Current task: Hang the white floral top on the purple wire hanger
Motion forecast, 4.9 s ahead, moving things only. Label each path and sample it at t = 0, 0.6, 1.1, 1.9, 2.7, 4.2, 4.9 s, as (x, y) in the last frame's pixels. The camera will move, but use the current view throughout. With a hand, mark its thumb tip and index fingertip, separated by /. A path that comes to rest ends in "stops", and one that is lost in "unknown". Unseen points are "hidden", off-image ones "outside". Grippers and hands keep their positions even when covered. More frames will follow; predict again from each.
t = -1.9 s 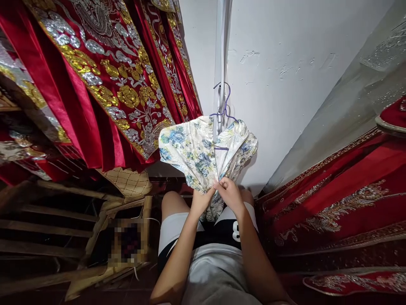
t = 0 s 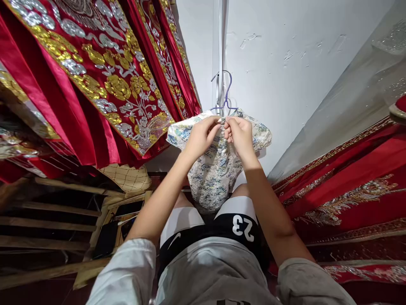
white floral top: (214, 158) (212, 156) (218, 158) (217, 188) (206, 176) (211, 173) (226, 159)
left hand: (220, 127)/(222, 124) (214, 118)/(211, 122) unknown
right hand: (227, 116)/(226, 129) (217, 138)/(223, 147) (219, 173)/(221, 182) (226, 147)/(213, 165) (231, 148)/(223, 142) (253, 156)/(250, 138) unknown

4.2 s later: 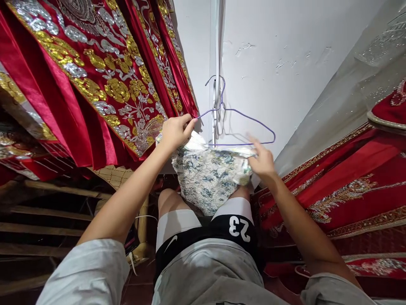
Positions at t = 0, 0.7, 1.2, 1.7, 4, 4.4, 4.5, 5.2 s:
white floral top: (208, 174) (223, 160) (223, 151) (236, 148) (208, 164) (206, 162) stops
purple wire hanger: (223, 117) (217, 112) (224, 99) (225, 101) hidden (213, 116) stops
left hand: (195, 121)/(191, 127) (185, 120)/(187, 125) (181, 116)/(183, 119) (197, 118)/(190, 128) unknown

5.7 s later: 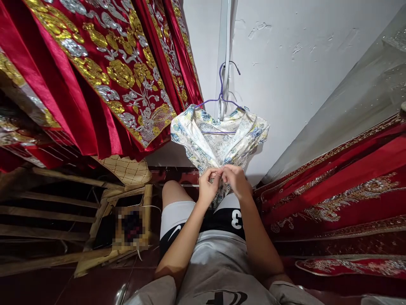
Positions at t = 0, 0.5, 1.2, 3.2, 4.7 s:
white floral top: (218, 148) (219, 147) (218, 153) (224, 186) (213, 167)
purple wire hanger: (221, 107) (221, 107) (221, 107) (221, 107) (232, 109)
left hand: (221, 175)/(222, 174) (219, 168)/(220, 172) (220, 143)/(222, 138) (224, 172)/(230, 165) (198, 124)/(201, 120)
right hand: (222, 167)/(221, 175) (219, 160)/(218, 168) (226, 116)/(224, 124) (224, 166)/(223, 172) (244, 148)/(238, 138)

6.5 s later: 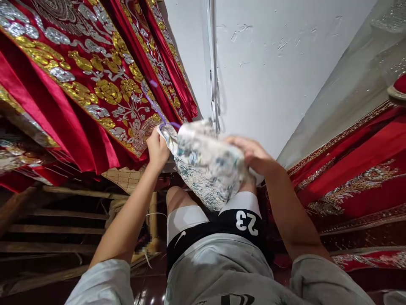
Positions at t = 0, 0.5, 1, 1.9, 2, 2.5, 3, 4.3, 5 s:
white floral top: (208, 164) (193, 186) (204, 144) (204, 149) (203, 149) (209, 149) (215, 150) (220, 159) (212, 187)
purple wire hanger: (166, 121) (188, 108) (211, 94) (216, 111) stops
right hand: (241, 150)/(211, 149) (255, 158)/(250, 165) (262, 116)/(253, 121) (213, 179)/(220, 189) (215, 180)/(220, 188) (213, 184)/(217, 191) (219, 120)/(220, 127) (219, 174)/(222, 181) (206, 166)/(205, 167)

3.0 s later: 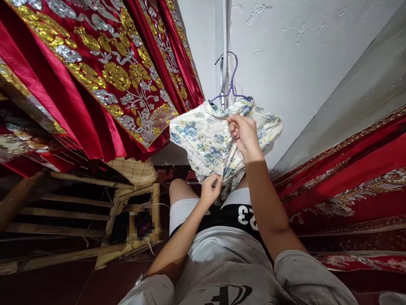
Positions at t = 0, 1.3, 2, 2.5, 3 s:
white floral top: (222, 144) (226, 154) (218, 181) (225, 163) (209, 164)
left hand: (221, 180)/(221, 184) (194, 155)/(197, 154) (223, 162)/(224, 145) (198, 170)/(189, 176) (179, 151)/(176, 155)
right hand: (229, 113)/(229, 121) (224, 169)/(227, 176) (213, 160)/(211, 161) (242, 122)/(241, 120) (236, 127)/(235, 119)

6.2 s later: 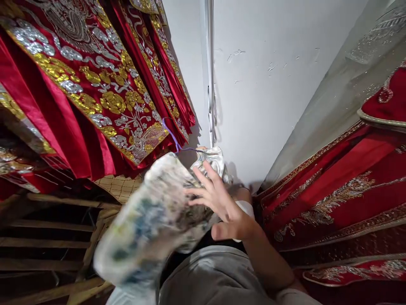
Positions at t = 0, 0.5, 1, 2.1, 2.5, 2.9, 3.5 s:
white floral top: hidden (198, 163) (200, 165) (212, 160) (208, 165) (208, 158) (227, 177)
right hand: (213, 250)/(208, 166) (227, 182)/(223, 201) (211, 188)/(215, 200) (209, 122)/(208, 133) (209, 135)/(211, 147) (212, 171)/(214, 181) (220, 161)/(211, 172)

